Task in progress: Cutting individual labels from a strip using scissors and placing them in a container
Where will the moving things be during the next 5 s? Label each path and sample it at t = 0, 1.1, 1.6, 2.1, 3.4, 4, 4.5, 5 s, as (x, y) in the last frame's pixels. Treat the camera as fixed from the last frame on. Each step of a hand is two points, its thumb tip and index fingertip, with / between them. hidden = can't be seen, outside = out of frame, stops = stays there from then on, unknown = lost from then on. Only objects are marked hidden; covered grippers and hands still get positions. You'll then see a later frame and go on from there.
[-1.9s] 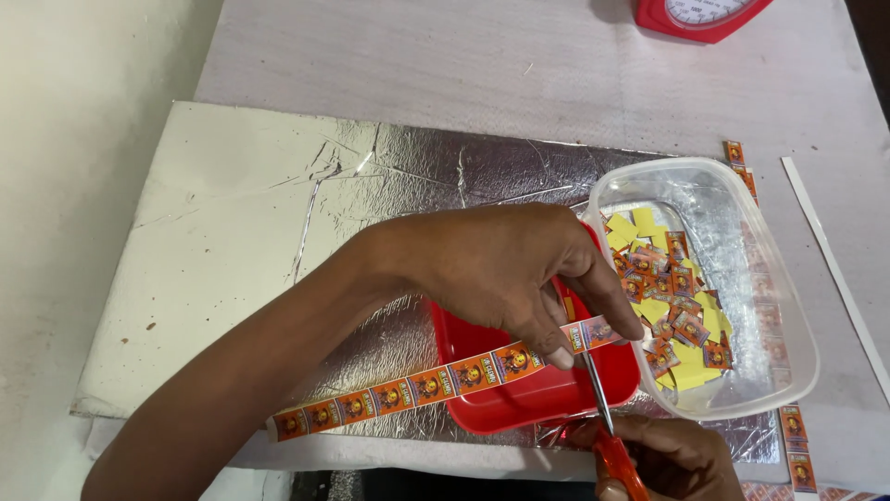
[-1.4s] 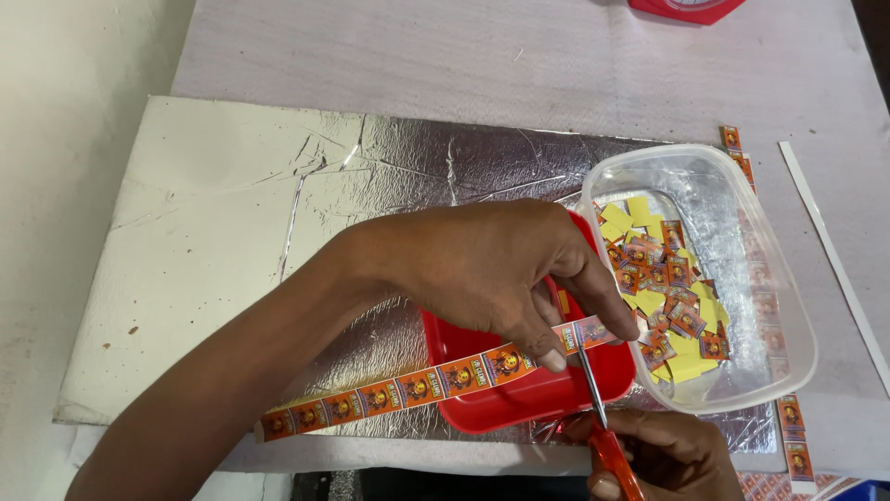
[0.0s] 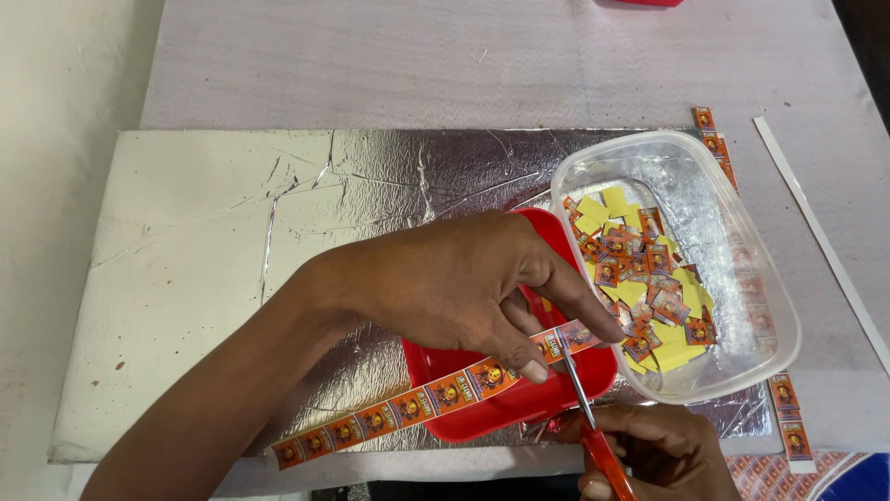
strip of orange labels: (442, 397) (444, 404) (444, 411) (444, 413) (317, 276) stops
single orange label: hidden hidden hidden hidden (501, 169) (588, 309) (578, 347) (573, 337)
left hand: (550, 381)/(621, 341) (561, 397)/(632, 351) (561, 407)/(637, 363) (566, 413)/(640, 364) (507, 177)/(528, 158) (591, 333)/(586, 310) (584, 370)/(609, 336) (573, 349)/(606, 329)
right hand: (578, 484)/(563, 424) (578, 483)/(561, 427) (579, 486)/(561, 429) (583, 489)/(562, 431) (578, 478)/(561, 423) (598, 480)/(570, 422) stops

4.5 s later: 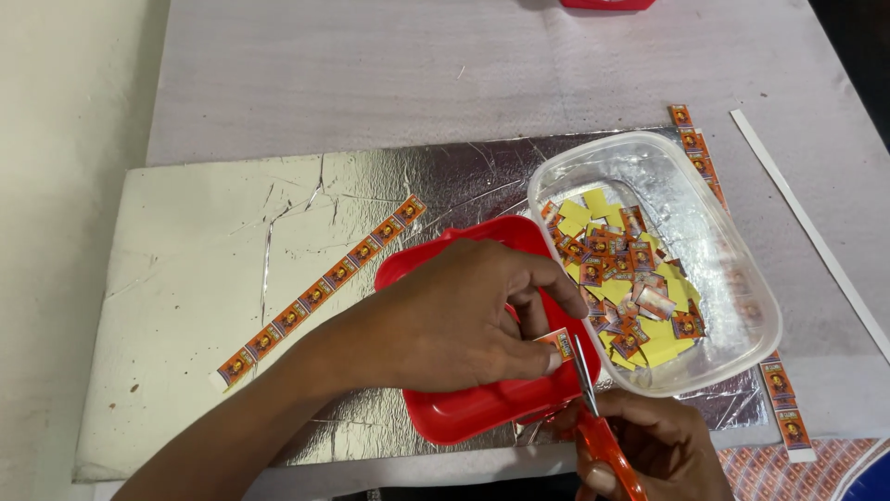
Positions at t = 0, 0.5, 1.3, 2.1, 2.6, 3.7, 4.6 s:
red-handled scissors: (594, 416) (597, 417) (581, 416) (571, 418) (570, 420) stops
single orange label: (556, 344) (551, 334) (489, 360) (513, 370) (512, 364) (521, 369) (524, 370)
left hand: (561, 364)/(586, 331) (549, 346)/(582, 324) (496, 362)/(491, 350) (520, 371)/(508, 372) (518, 365)/(510, 381) (525, 372)/(522, 379) (528, 373)/(526, 380)
right hand: (581, 473)/(556, 424) (585, 471)/(560, 424) (590, 446)/(556, 416) (568, 480)/(549, 405) (559, 485)/(543, 414) (564, 485)/(552, 411) (562, 485)/(544, 417)

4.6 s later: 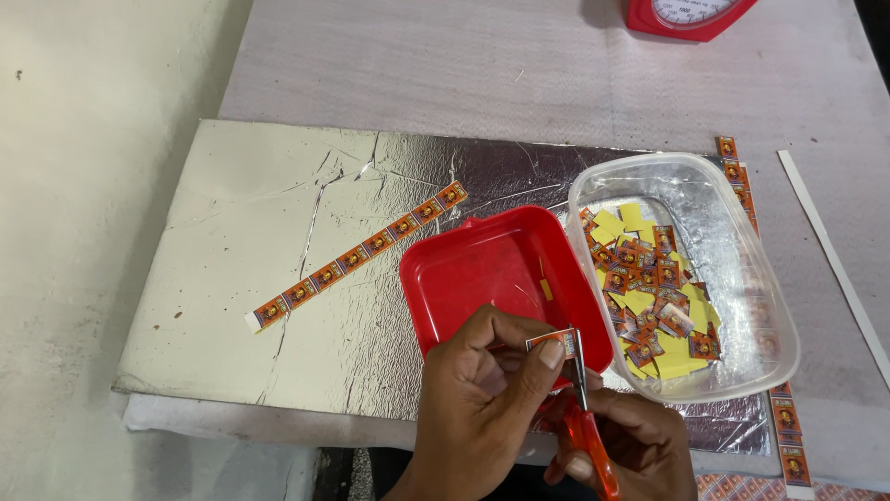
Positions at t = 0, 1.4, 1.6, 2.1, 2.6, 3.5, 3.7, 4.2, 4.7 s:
single orange label: (552, 344) (529, 331) (525, 323) (517, 313) (548, 331) stops
left hand: (557, 346)/(552, 354) (538, 332)/(520, 326) (536, 326)/(527, 316) (525, 322)/(510, 295) (552, 333)/(544, 318) (556, 335)/(547, 323) (553, 336)/(544, 324) stops
right hand: (567, 464)/(557, 401) (568, 451)/(556, 414) (567, 453)/(551, 410) (567, 461)/(553, 414) (565, 475)/(543, 415) stops

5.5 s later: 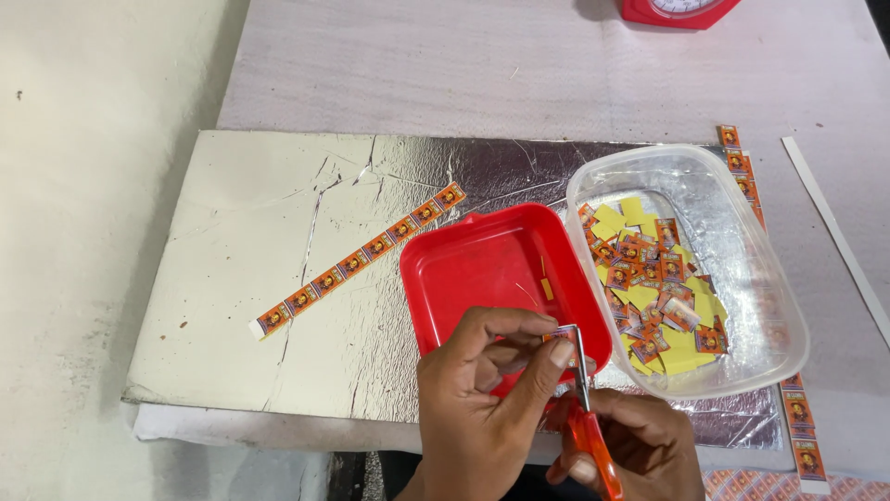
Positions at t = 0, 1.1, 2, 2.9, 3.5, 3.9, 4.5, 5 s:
single orange label: (560, 341) (566, 344) (541, 327) (532, 331) (552, 339) (556, 341) (569, 340) (569, 345)
left hand: (563, 344)/(551, 332) (571, 354)/(559, 339) (534, 325)/(549, 310) (545, 331)/(524, 320) (564, 340)/(547, 334) (568, 342)/(550, 336) (563, 343)/(558, 334) (563, 341)/(546, 340)
right hand: (564, 462)/(549, 416) (563, 456)/(550, 415) (564, 459)/(566, 401) (563, 467)/(547, 412) (566, 464)/(545, 412) (573, 469)/(547, 412) (576, 465)/(557, 406) (575, 469)/(546, 412)

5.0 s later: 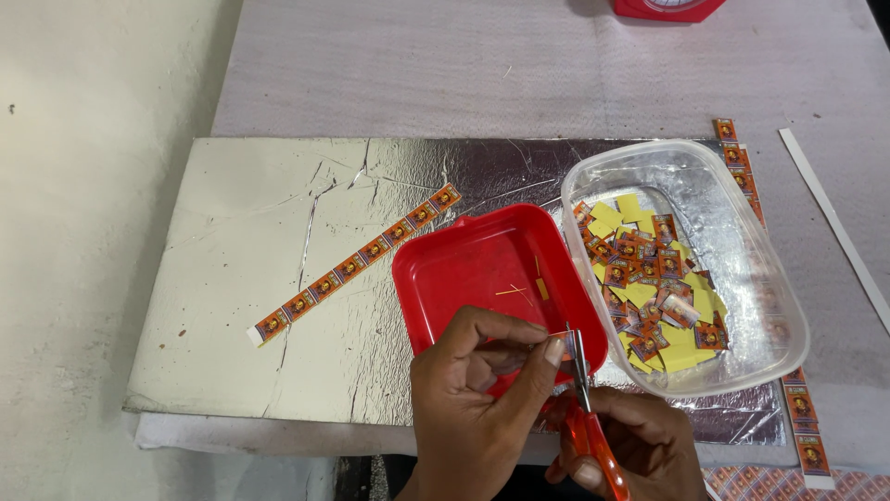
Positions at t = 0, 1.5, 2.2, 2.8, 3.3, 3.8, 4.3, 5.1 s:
single orange label: (563, 345) (563, 346) (562, 345) (560, 343) (533, 330) (527, 317) (550, 330) (557, 337)
left hand: (557, 342)/(541, 341) (557, 342)/(539, 344) (558, 341)/(540, 347) (558, 343)/(541, 342) (524, 322)/(529, 304) (536, 325)/(526, 303) (556, 336)/(540, 322) (563, 342)/(544, 330)
right hand: (573, 469)/(544, 412) (573, 467)/(548, 418) (569, 465)/(546, 410) (564, 461)/(548, 411) (563, 457)/(569, 397) (562, 461)/(552, 404) (566, 472)/(545, 416) (569, 473)/(548, 419)

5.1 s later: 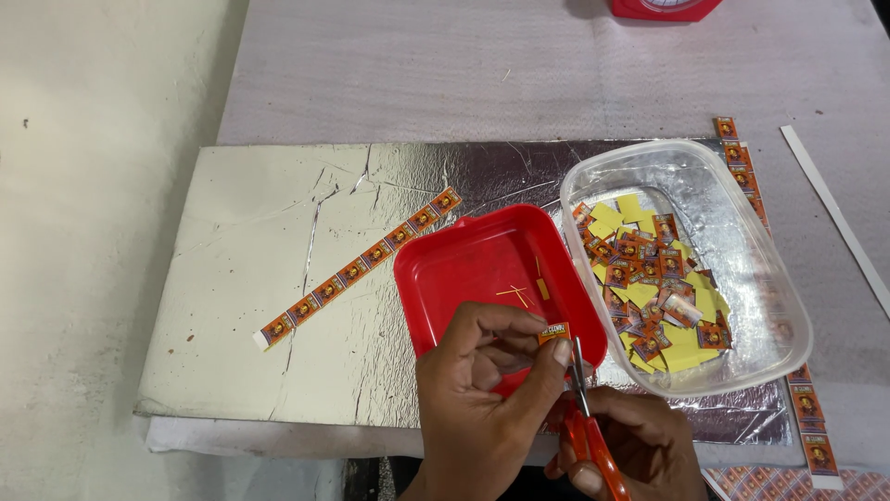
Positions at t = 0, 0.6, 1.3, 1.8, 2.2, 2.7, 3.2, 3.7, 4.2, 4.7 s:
red-handled scissors: (587, 416) (586, 411) (587, 413) (588, 412) (586, 411) (583, 410) (582, 410) (584, 408) (584, 403) (571, 401)
single orange label: (555, 338) (558, 340) (558, 336) (557, 337) (557, 336) (556, 336) (556, 338) (559, 340) (539, 325) (514, 270)
left hand: (561, 343)/(542, 331) (564, 345)/(544, 334) (564, 342)/(545, 332) (564, 344)/(544, 334) (561, 342)/(542, 332) (561, 344)/(539, 332) (559, 343)/(541, 330) (564, 346)/(545, 336) (540, 332)/(521, 318) (516, 280)/(494, 264)
right hand: (570, 473)/(549, 420) (572, 467)/(552, 416) (575, 469)/(550, 415) (573, 467)/(550, 418) (570, 465)/(550, 417) (566, 462)/(548, 418) (562, 460)/(547, 420) (563, 460)/(549, 417) (562, 453)/(555, 424) (554, 452)/(546, 407)

